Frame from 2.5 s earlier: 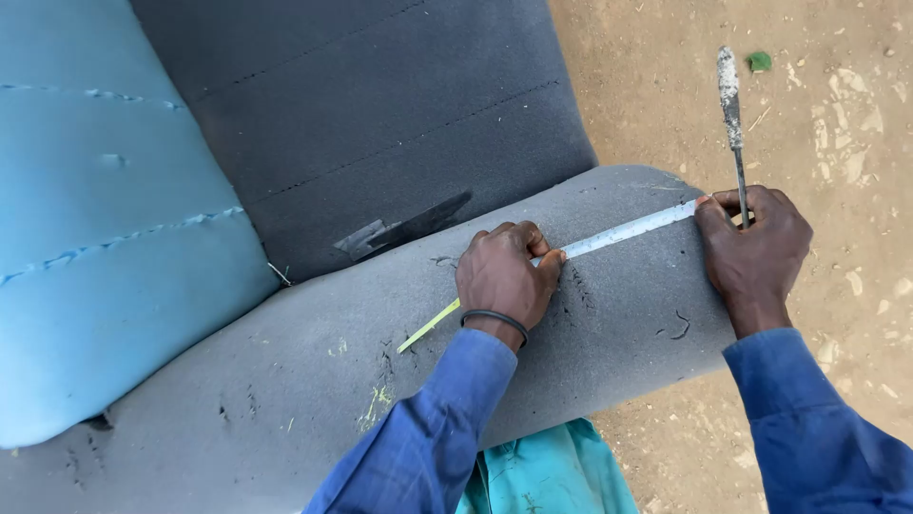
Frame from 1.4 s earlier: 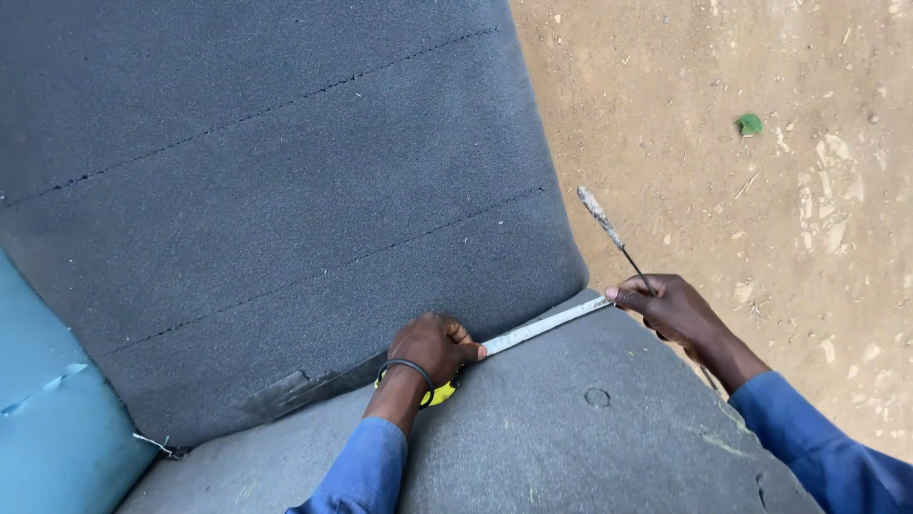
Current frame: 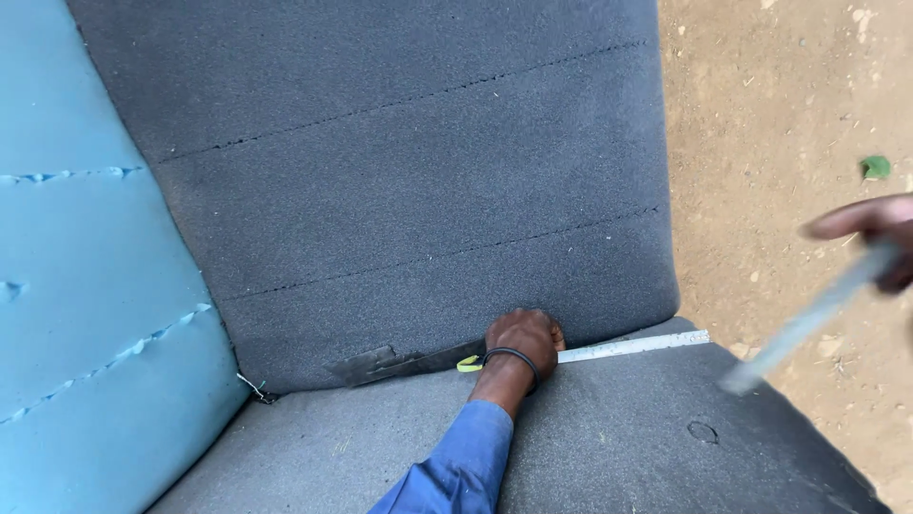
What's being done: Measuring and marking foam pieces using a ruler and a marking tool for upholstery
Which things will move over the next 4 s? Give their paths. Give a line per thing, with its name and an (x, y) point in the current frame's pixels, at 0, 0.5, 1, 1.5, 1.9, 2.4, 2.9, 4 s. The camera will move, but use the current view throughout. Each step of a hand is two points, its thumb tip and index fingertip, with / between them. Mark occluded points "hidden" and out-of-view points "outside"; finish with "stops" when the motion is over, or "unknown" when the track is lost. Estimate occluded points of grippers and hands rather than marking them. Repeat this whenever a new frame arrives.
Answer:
yellow tape measure with white blade: (599, 350) (576, 353) (573, 354) (574, 353) (562, 413) (583, 353) (579, 352) (561, 419)
thin metal marking blade with wrapped handle: hidden (666, 319) (655, 335) (672, 336) (645, 434) (666, 366) hidden outside
left hand: (545, 350)/(559, 354) (551, 345)/(559, 346) (556, 337)/(552, 338) (554, 345)/(561, 347) (559, 335)/(550, 343) (568, 339)/(567, 340) (528, 360)/(539, 360) (488, 466)/(488, 455)

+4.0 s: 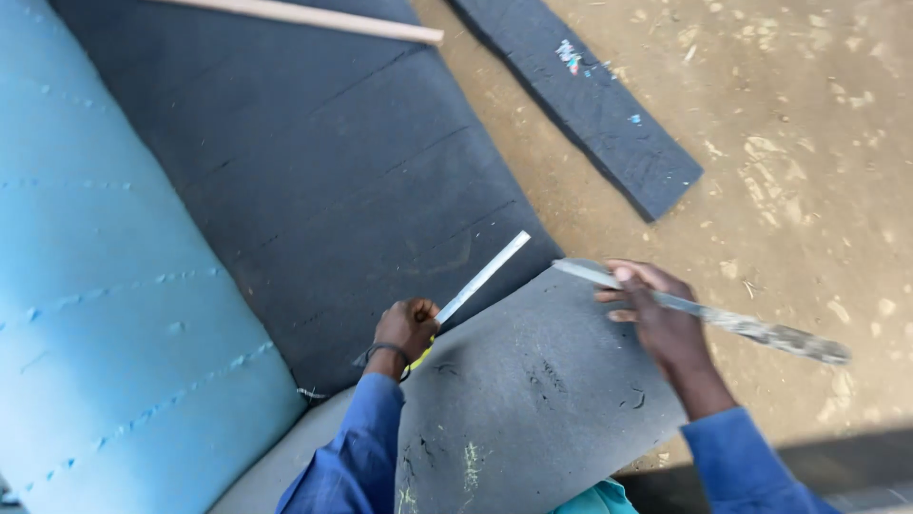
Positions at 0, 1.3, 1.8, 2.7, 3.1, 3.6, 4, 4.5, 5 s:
yellow tape measure with white blade: (468, 291) (486, 287) (486, 293) (486, 294) (486, 293) (487, 295) (491, 293) (512, 282) (516, 285)
thin metal marking blade with wrapped handle: (699, 310) (533, 232) (528, 251) (512, 240) (510, 238) (508, 235) (527, 218) (593, 197) (581, 231)
left hand: (441, 326)/(440, 322) (470, 309)/(476, 311) (474, 306)/(480, 307) (472, 308)/(482, 307) (473, 308)/(483, 307) (481, 305)/(484, 307) (481, 309)/(485, 307) (481, 297)/(492, 299) (484, 296)/(496, 300)
right hand: (630, 268)/(616, 263) (500, 249)/(504, 252) (504, 266)/(507, 267) (493, 267)/(493, 275) (493, 266)/(496, 278) (490, 264)/(493, 273) (500, 252)/(498, 256) (560, 206)/(571, 215) (562, 255)/(575, 257)

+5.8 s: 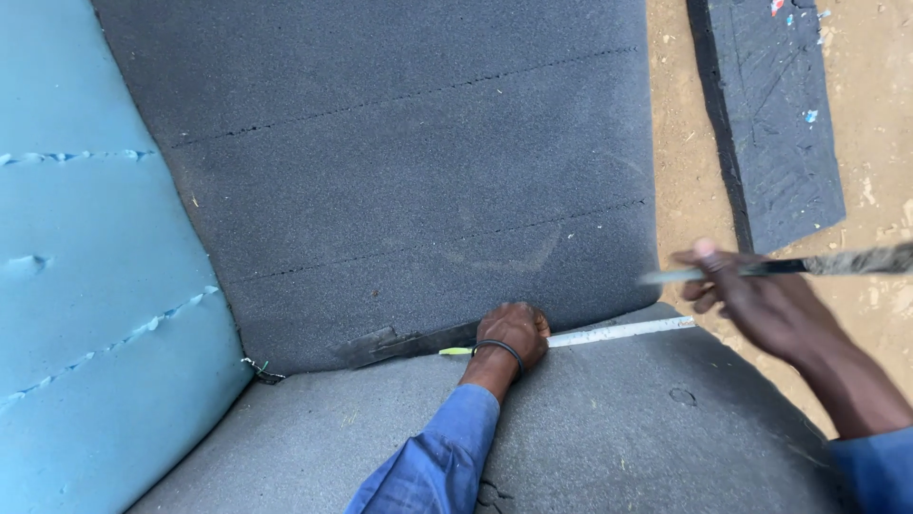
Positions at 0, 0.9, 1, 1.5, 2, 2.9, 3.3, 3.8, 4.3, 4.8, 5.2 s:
yellow tape measure with white blade: (592, 336) (582, 300) (583, 298) (545, 295) (461, 358) (471, 355) (473, 354) (475, 355) (459, 360) (444, 360) (441, 361)
thin metal marking blade with wrapped handle: (792, 266) (633, 295) (634, 295) (648, 281) (721, 277) (647, 302) (616, 290) (725, 347) (590, 351) (514, 337) (491, 338)
left hand: (532, 342)/(545, 346) (538, 319)/(541, 325) (538, 318)/(541, 324) (493, 322)/(497, 324) (410, 367)/(416, 369) (430, 362)/(432, 361) (426, 361)/(434, 361) (429, 364)/(436, 363) (424, 362)/(436, 363) (423, 357)/(433, 363) (428, 350)/(430, 353)
right hand: (701, 243)/(672, 264) (589, 319)/(583, 316) (587, 318)/(585, 320) (591, 315)/(583, 320) (626, 305)/(608, 322) (595, 327)/(594, 326) (577, 312)/(577, 316) (639, 320)/(622, 320) (499, 349)/(490, 350) (455, 350)/(449, 354) (436, 356)/(434, 362)

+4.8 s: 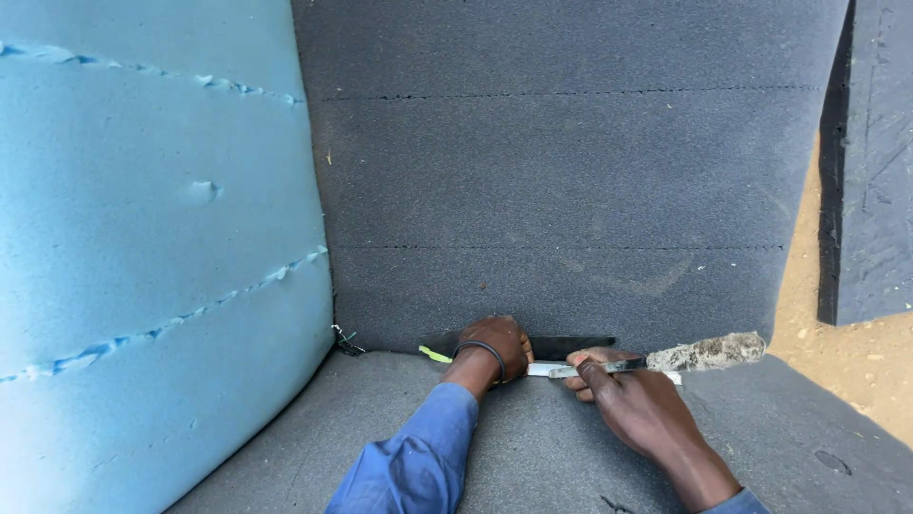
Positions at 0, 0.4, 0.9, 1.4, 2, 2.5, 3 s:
yellow tape measure with white blade: (541, 368) (536, 368) (538, 370) (537, 370) (539, 347) (626, 366) (721, 378)
thin metal marking blade with wrapped handle: (653, 361) (624, 358) (620, 358) (619, 355) (602, 340) outside outside
left hand: (520, 360)/(527, 368) (525, 354)/(522, 357) (530, 350)/(519, 351) (529, 350)/(521, 350) (524, 337)/(522, 344) (560, 364)/(579, 371) (665, 355)/(657, 365)
right hand: (588, 362)/(567, 364) (564, 364)/(546, 369) (562, 366)/(548, 382) (557, 362)/(542, 376) (549, 354)/(551, 372) outside outside/(892, 466)

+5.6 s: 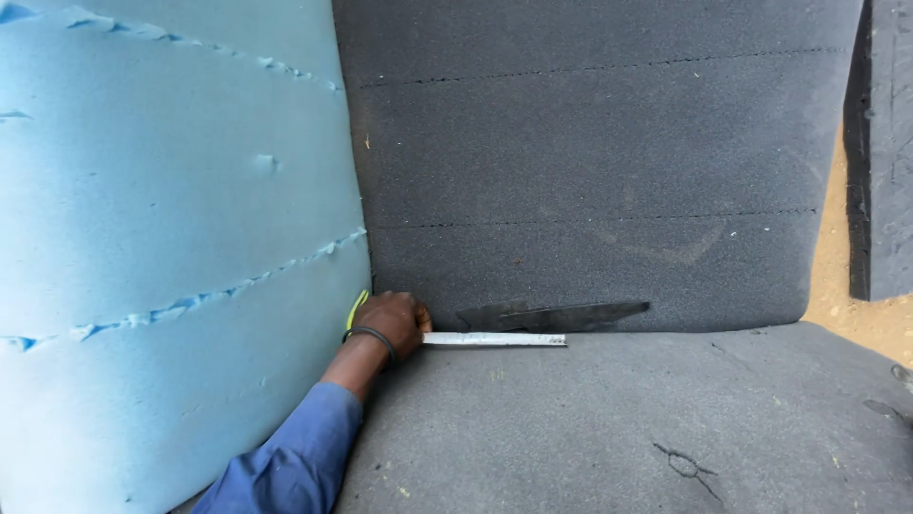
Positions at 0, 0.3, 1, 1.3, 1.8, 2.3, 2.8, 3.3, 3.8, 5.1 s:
yellow tape measure with white blade: (468, 338) (465, 341) (468, 347) (466, 348) (453, 349) (440, 348) (465, 306) (464, 238) (464, 237) (467, 252)
thin metal marking blade with wrapped handle: hidden outside (635, 297) (614, 302) (584, 301) (473, 314) (467, 315) (469, 311) (462, 312) (804, 483)
left hand: (426, 338)/(420, 329) (421, 342)/(420, 341) (409, 343)/(427, 347) (409, 343)/(427, 348) (407, 342)/(426, 348) (430, 321)/(424, 325) (426, 312)/(431, 313) (417, 282)/(421, 277) (415, 280)/(419, 274) (418, 285)/(423, 289)

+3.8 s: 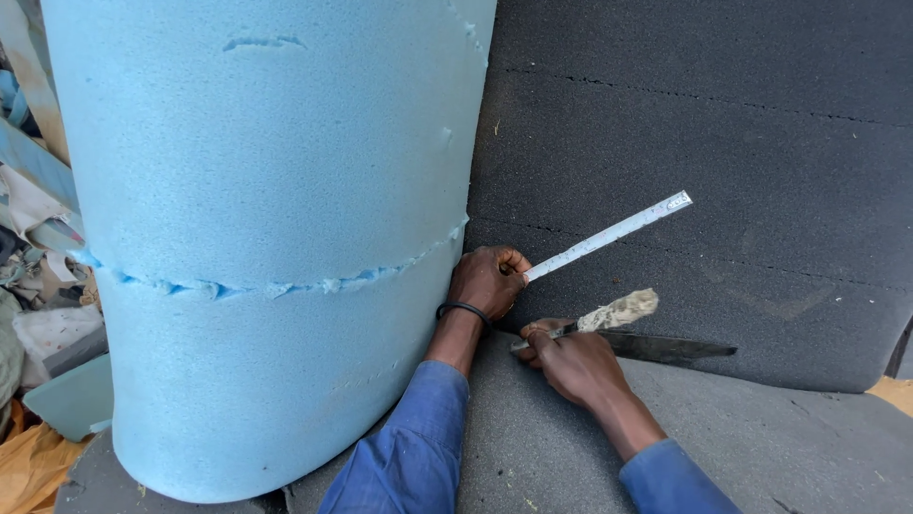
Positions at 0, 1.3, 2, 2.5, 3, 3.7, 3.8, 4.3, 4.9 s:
yellow tape measure with white blade: (588, 246) (577, 260) (801, 454) outside outside outside outside outside outside
thin metal marking blade with wrapped handle: (585, 323) outside outside outside outside outside outside outside outside
left hand: (525, 278)/(528, 273) (520, 282)/(524, 287) (705, 451)/(712, 460) (894, 510)/outside (880, 483)/(866, 468) outside outside outside (880, 504)/(887, 503)
right hand: (538, 333)/(530, 335) outside outside outside outside outside outside outside outside

